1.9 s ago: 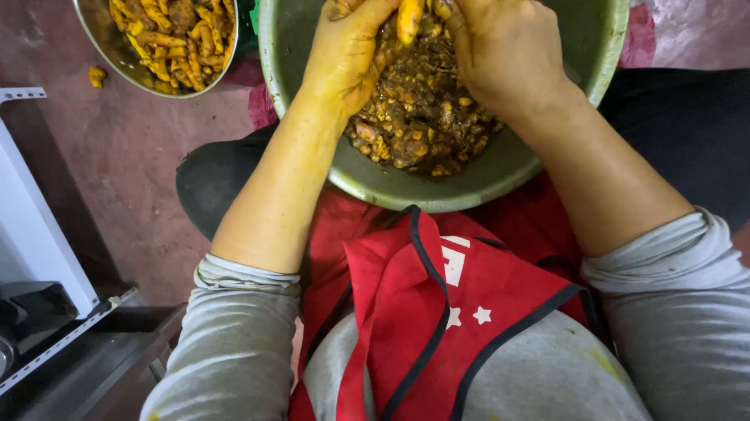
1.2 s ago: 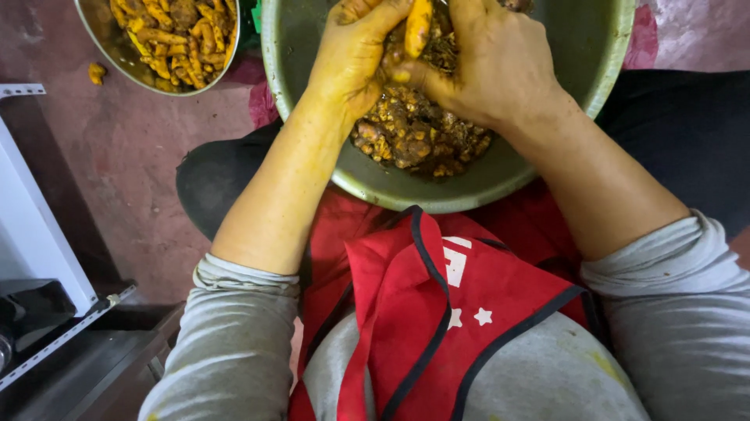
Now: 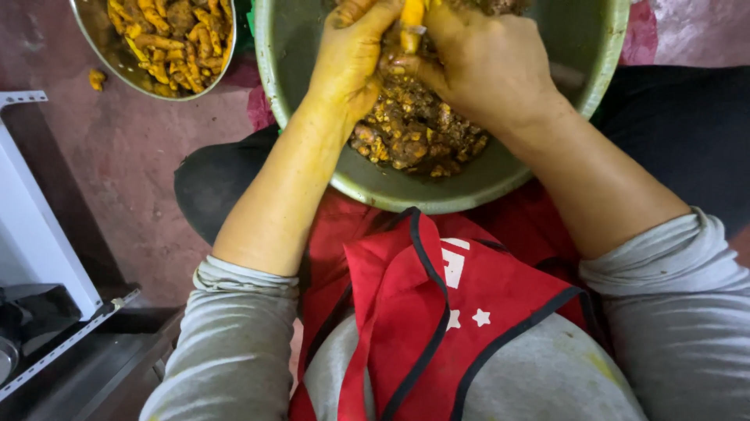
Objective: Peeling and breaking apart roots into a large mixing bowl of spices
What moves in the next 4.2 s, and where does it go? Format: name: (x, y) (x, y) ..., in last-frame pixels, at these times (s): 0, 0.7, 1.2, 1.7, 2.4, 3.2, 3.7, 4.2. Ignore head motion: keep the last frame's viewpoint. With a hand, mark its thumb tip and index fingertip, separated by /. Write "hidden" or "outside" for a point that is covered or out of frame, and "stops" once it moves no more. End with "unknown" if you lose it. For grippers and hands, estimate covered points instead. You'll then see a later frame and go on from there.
small paring knife: (417, 29) (423, 24) (406, 53) (408, 37) (411, 10) hidden hidden hidden
left hand: outside/(399, 7) (410, 2)/(421, 10) outside/(415, 1) outside/(399, 10) outside/(402, 4) (424, 5)/(426, 19) outside/(395, 4) (414, 7)/outside
right hand: (402, 62)/(439, 27) (402, 72)/(440, 20) (397, 67)/(443, 46) (398, 60)/(441, 29) (416, 24)/(417, 12) outside/(462, 24) outside/(454, 20) (402, 58)/(444, 1)

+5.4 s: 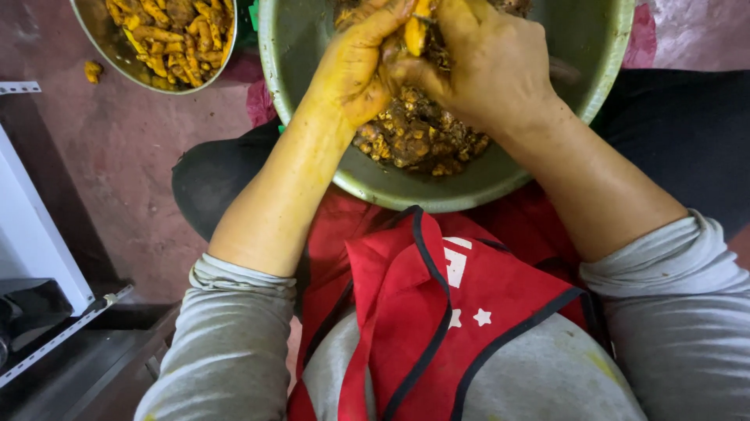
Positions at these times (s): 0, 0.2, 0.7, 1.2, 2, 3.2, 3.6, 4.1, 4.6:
small paring knife: (424, 19) (414, 47) (420, 45) hidden hidden hidden hidden hidden hidden
left hand: (414, 1)/(410, 1) (413, 2)/(426, 5) outside/(407, 10) (408, 2)/(414, 6) (406, 1)/(407, 9) (410, 5)/(415, 3) (406, 2)/(413, 3) (414, 16)/(424, 5) (417, 9)/(417, 14)
right hand: (396, 66)/(445, 11) (401, 64)/(438, 41) (411, 60)/(442, 40) (414, 60)/(458, 5) (413, 61)/(446, 24) (404, 62)/(459, 17) (409, 65)/(452, 34) (409, 55)/(458, 16) (409, 54)/(453, 14)

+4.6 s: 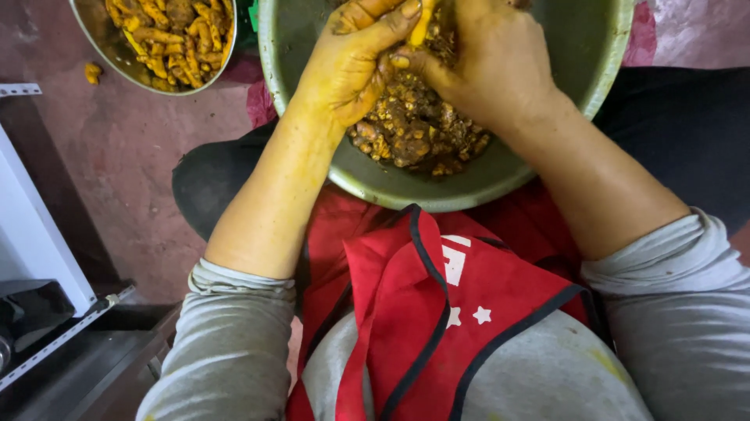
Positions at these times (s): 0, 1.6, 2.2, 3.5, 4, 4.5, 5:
peeled yellow turmeric root: (422, 23) (389, 38) hidden hidden hidden hidden hidden
small paring knife: hidden hidden hidden (441, 1) outside (385, 48) (419, 22)
knobbly turmeric root: hidden hidden hidden hidden (379, 45) (391, 14) (385, 23)
left hand: (418, 9)/(418, 14) (391, 42)/(391, 22) (335, 18)/(312, 8) (397, 56)/(411, 50) outside outside outside
right hand: (410, 54)/(454, 14) outside outside (453, 60)/outside (468, 44)/outside (431, 101)/(401, 51) (454, 76)/(431, 30)

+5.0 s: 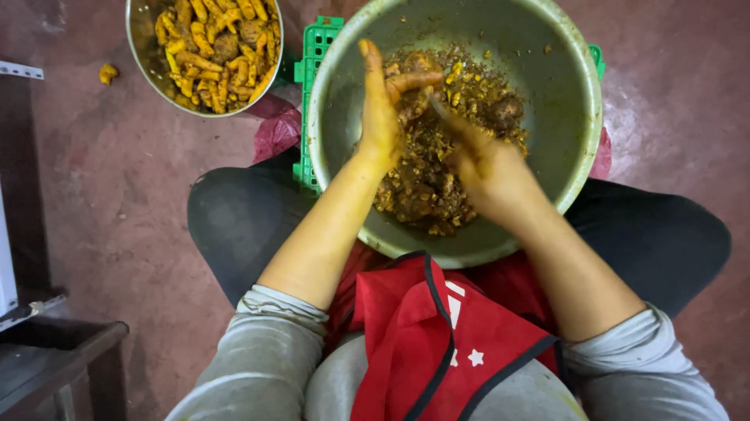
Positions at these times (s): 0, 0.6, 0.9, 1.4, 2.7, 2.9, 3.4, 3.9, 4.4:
small paring knife: (438, 108) (419, 124) (409, 125) (440, 95) (424, 129) (442, 109) (424, 135) (436, 125) (427, 134)
left hand: (361, 54)/(441, 78) (363, 57)/(432, 69) (345, 62)/(425, 84) (347, 57)/(438, 80) (381, 56)/(428, 64) (386, 55)/(431, 61) (355, 59)/(441, 82) (344, 60)/(435, 80) (342, 63)/(432, 81)
right hand: (460, 154)/(445, 115) (452, 167)/(431, 133) (439, 174)/(423, 138) (459, 147)/(453, 107) (446, 177)/(435, 136) (460, 163)/(452, 124) (431, 176)/(438, 158) (444, 162)/(450, 153) (435, 170)/(443, 164)

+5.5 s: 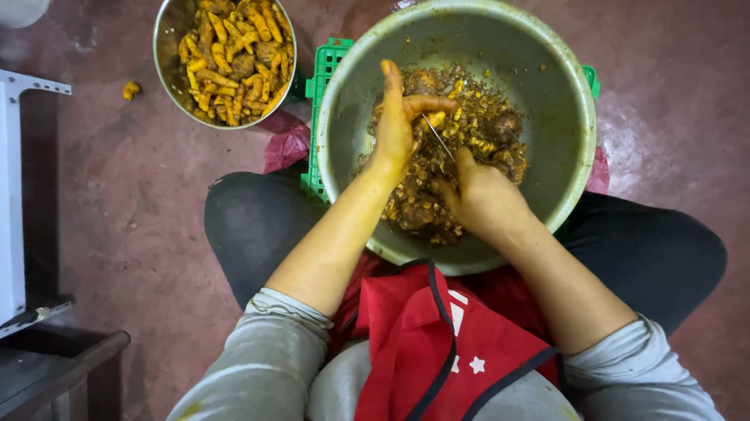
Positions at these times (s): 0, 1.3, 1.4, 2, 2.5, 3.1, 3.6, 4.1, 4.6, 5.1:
small paring knife: (438, 138) (433, 152) (433, 155) (433, 151) (435, 150) (442, 130) (433, 148) (427, 147) (426, 144) (447, 126)
left hand: (382, 71)/(454, 107) (397, 73)/(457, 117) (396, 73)/(457, 111) (400, 74)/(457, 115) (401, 70)/(462, 115) (394, 72)/(457, 111) (379, 75)/(451, 106) (362, 75)/(440, 102) (364, 76)/(441, 105) (405, 84)/(447, 97)
right hand: (437, 186)/(459, 171) (430, 202)/(444, 184) (432, 203)/(441, 184) (429, 203)/(442, 172) (433, 195)/(451, 163) (447, 166)/(457, 166) (438, 176)/(453, 176) (441, 177)/(452, 174) (445, 170)/(452, 164) (459, 141)/(454, 123)

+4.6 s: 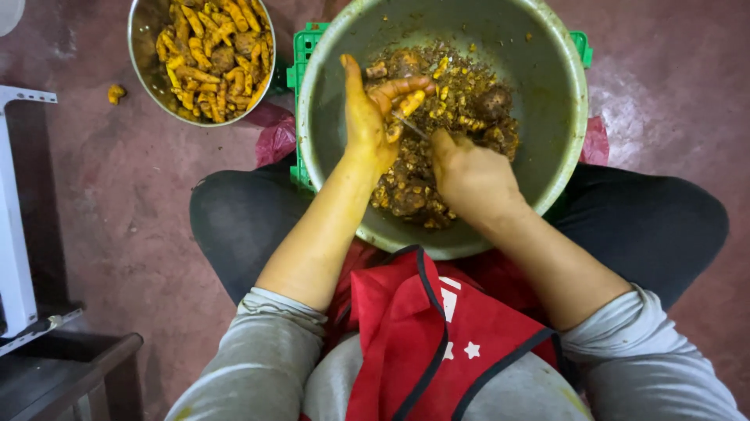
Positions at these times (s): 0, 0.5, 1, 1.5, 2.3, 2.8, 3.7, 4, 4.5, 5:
small paring knife: (412, 126) (432, 106) (423, 105) (424, 109) (439, 80) (430, 90) (438, 78) (433, 84) (441, 84) (450, 80)
knobbly turmeric root: (409, 106) (408, 107) (435, 86) (436, 89) (430, 100) (434, 96) (427, 100) (423, 101) (432, 94) (428, 92)
left hand: (341, 60)/(425, 85) (384, 65)/(430, 76) (422, 123)/(446, 61) (423, 127)/(448, 63) (423, 135)/(450, 61) (421, 135)/(446, 63) (428, 130)/(434, 53) (428, 127)/(431, 53) (434, 128)/(431, 41) (432, 129)/(431, 73)
right hand: (434, 153)/(441, 146) (444, 121)/(440, 102) (440, 131)/(457, 70) (440, 131)/(459, 71) (457, 110)/(461, 69) (447, 120)/(461, 65) (452, 112)/(457, 70) (447, 114)/(456, 72) (448, 111)/(469, 55) (458, 109)/(460, 66)

